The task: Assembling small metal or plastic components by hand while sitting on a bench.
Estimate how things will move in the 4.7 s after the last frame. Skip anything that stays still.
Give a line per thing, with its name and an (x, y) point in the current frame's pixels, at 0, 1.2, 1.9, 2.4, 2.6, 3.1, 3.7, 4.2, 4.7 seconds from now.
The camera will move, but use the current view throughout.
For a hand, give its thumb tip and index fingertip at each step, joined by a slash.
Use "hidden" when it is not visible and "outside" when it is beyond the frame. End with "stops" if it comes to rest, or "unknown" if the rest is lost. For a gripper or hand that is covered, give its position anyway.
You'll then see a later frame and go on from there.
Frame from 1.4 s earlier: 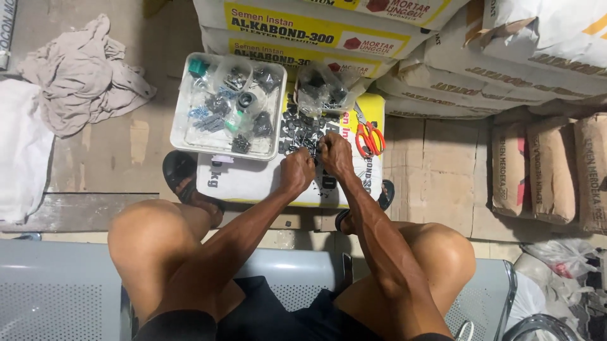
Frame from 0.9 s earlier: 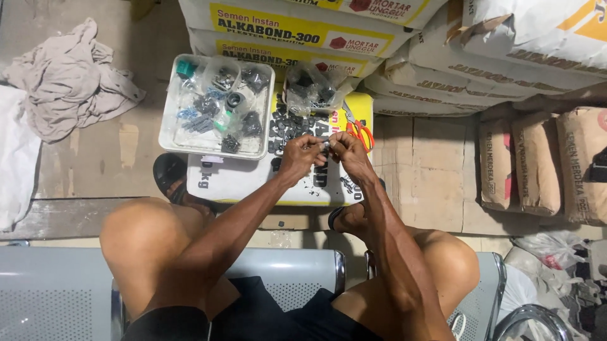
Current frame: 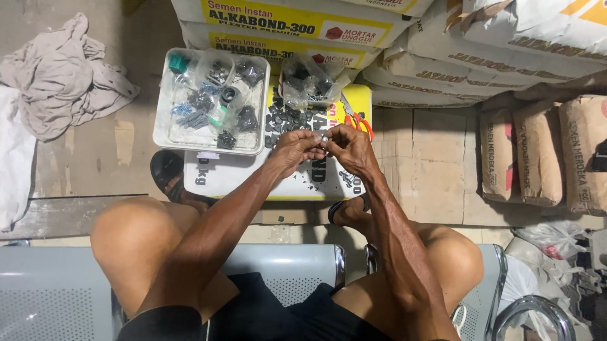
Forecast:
left hand: (320, 138)/(320, 139) (291, 155)/(293, 157) (312, 144)/(314, 140) (315, 141)/(313, 139) (315, 143)/(312, 143) (314, 139)/(315, 139) (292, 148)/(291, 153) (295, 155)/(295, 158) (307, 143)/(311, 144)
right hand: (327, 144)/(328, 136) (305, 151)/(303, 150) (321, 143)/(319, 141) (317, 144)/(313, 138) (316, 146)/(314, 142) (319, 145)/(319, 142) (337, 161)/(337, 160) (301, 143)/(301, 142) (321, 142)/(319, 144)

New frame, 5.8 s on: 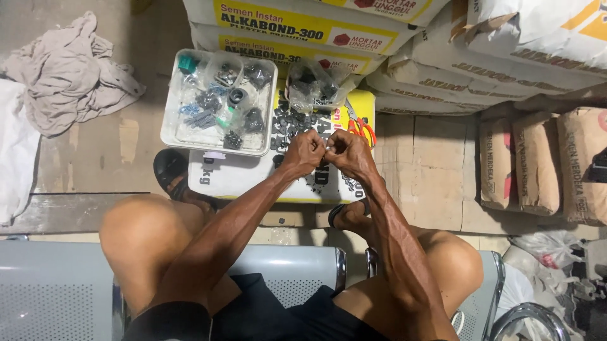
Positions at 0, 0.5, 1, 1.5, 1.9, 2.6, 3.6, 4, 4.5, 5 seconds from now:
small metal screw with washer: (327, 146) (325, 147) (346, 168) hidden hidden hidden hidden hidden hidden hidden
small metal screw with washer: hidden hidden hidden hidden hidden (331, 142) (328, 143) (337, 153) hidden hidden
left hand: (321, 145)/(321, 147) (320, 145)/(322, 146) (308, 157)/(307, 159) (288, 158)/(290, 163) (291, 157)/(292, 163) (313, 151)/(314, 154) (320, 144)/(321, 143) (303, 158)/(302, 161) (298, 157)/(298, 163) (304, 144)/(303, 140)
right hand: (328, 153)/(331, 148) (329, 150)/(326, 146) (345, 168)/(346, 164) (324, 153)/(325, 151) (302, 152)/(299, 151) (331, 146)/(330, 140) (325, 151)/(324, 144) (336, 155)/(337, 148) (307, 139)/(305, 137) (318, 137)/(317, 139)

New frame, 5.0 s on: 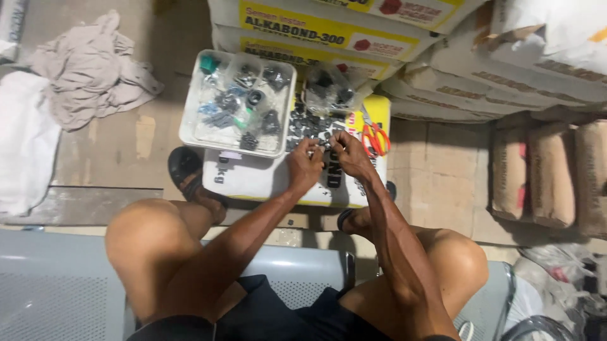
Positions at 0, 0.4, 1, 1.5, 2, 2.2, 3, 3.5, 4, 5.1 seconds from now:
small metal screw with washer: (331, 140) (343, 139) (360, 148) hidden hidden hidden hidden hidden hidden hidden
small metal screw with washer: hidden hidden hidden hidden (309, 153) (324, 150) (344, 139) (345, 145) hidden hidden
left hand: (318, 148)/(318, 143) (336, 140)/(336, 142) (329, 128)/(332, 128) (314, 168)/(315, 171) (305, 164)/(308, 167) (317, 152)/(318, 145) (338, 138)/(342, 138) (338, 138)/(339, 142) (316, 159)/(318, 160) (341, 139)/(339, 136)
right hand: (333, 142)/(331, 143) (348, 145)/(350, 135) (360, 148)/(365, 142) (336, 147)/(335, 142) (314, 158)/(310, 153) (327, 151)/(323, 146) (349, 143)/(350, 139) (346, 148)/(346, 146) (355, 162)/(357, 158) (350, 138)/(348, 133)

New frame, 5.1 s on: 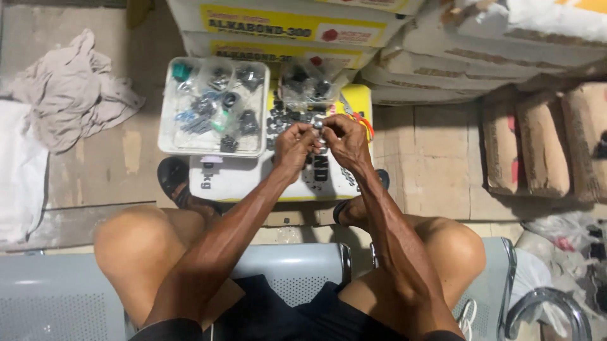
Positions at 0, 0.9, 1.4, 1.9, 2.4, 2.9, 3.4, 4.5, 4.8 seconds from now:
small metal screw with washer: hidden hidden hidden hidden hidden (334, 128) (321, 140) hidden hidden
left hand: (316, 132)/(315, 129) (317, 131)/(316, 133) (324, 131)/(323, 135) (299, 156)/(298, 158) (285, 171)/(284, 175) (312, 136)/(315, 141) (314, 143)/(315, 149) (297, 155)/(294, 159) (296, 157)/(295, 160)
right hand: (325, 130)/(321, 125) (328, 126)/(329, 125) (339, 130)/(340, 129) (331, 156)/(332, 153) (283, 150)/(281, 147) (335, 128)/(334, 121) (326, 147)/(323, 141) (335, 157)/(333, 152) (354, 181)/(354, 178)

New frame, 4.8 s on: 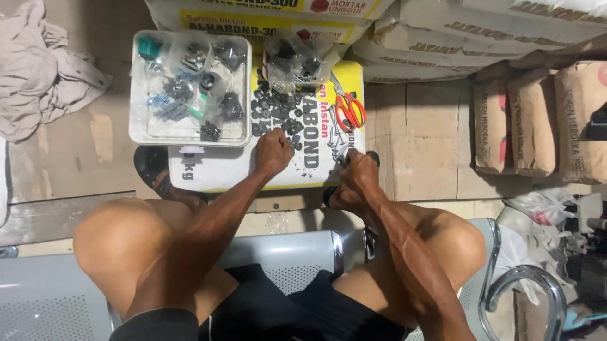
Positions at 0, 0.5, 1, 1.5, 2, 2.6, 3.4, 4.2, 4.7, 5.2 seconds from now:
small metal screw with washer: hidden (345, 163) (308, 134) (308, 128) hidden hidden hidden hidden hidden hidden
small metal screw with washer: hidden hidden hidden hidden hidden hidden (328, 135) (305, 128) (313, 114) hidden
left hand: (285, 143)/(284, 147) (290, 143)/(293, 136) (297, 121)/(295, 118) (303, 124)/(304, 120) (293, 143)/(291, 135) (283, 149)/(286, 147) (285, 149)/(284, 151) (295, 120)/(293, 116) (300, 117)/(307, 112) (291, 155)/(291, 151)
right hand: (346, 168)/(346, 164) (349, 167)/(346, 165) (317, 138)/(311, 133) (314, 133)/(309, 132) (303, 124)/(305, 122) (344, 135)/(339, 133) (330, 142)/(329, 139) (313, 131)/(306, 124) (315, 116)/(315, 100) (321, 135)/(320, 134)

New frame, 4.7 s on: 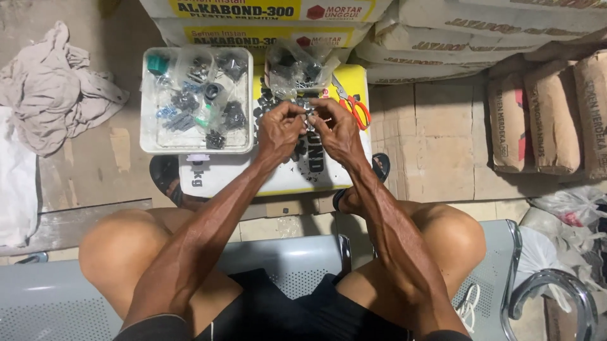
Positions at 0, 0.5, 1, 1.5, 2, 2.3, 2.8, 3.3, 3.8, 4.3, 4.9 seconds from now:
small metal screw with washer: hidden hidden hidden (328, 111) (308, 126) (307, 124) (312, 122) hidden hidden hidden hidden
left hand: (297, 119)/(304, 113) (293, 157)/(292, 153) (292, 145)/(295, 148) (295, 130)/(298, 125) (299, 117)/(298, 112) (298, 116)/(296, 110) (303, 124)/(312, 120) (292, 152)/(294, 151) (292, 144)/(293, 142) (294, 137)/(295, 134) (296, 116)/(294, 111)
right hand: (311, 117)/(310, 101) (323, 136)/(322, 135) (336, 118)/(333, 113) (330, 112)/(332, 98) (309, 129)/(313, 121) (307, 128)/(311, 119) (309, 131)/(316, 123) (340, 112)/(340, 106) (329, 117)/(329, 115) (332, 116)/(326, 115) (311, 124)/(306, 116)

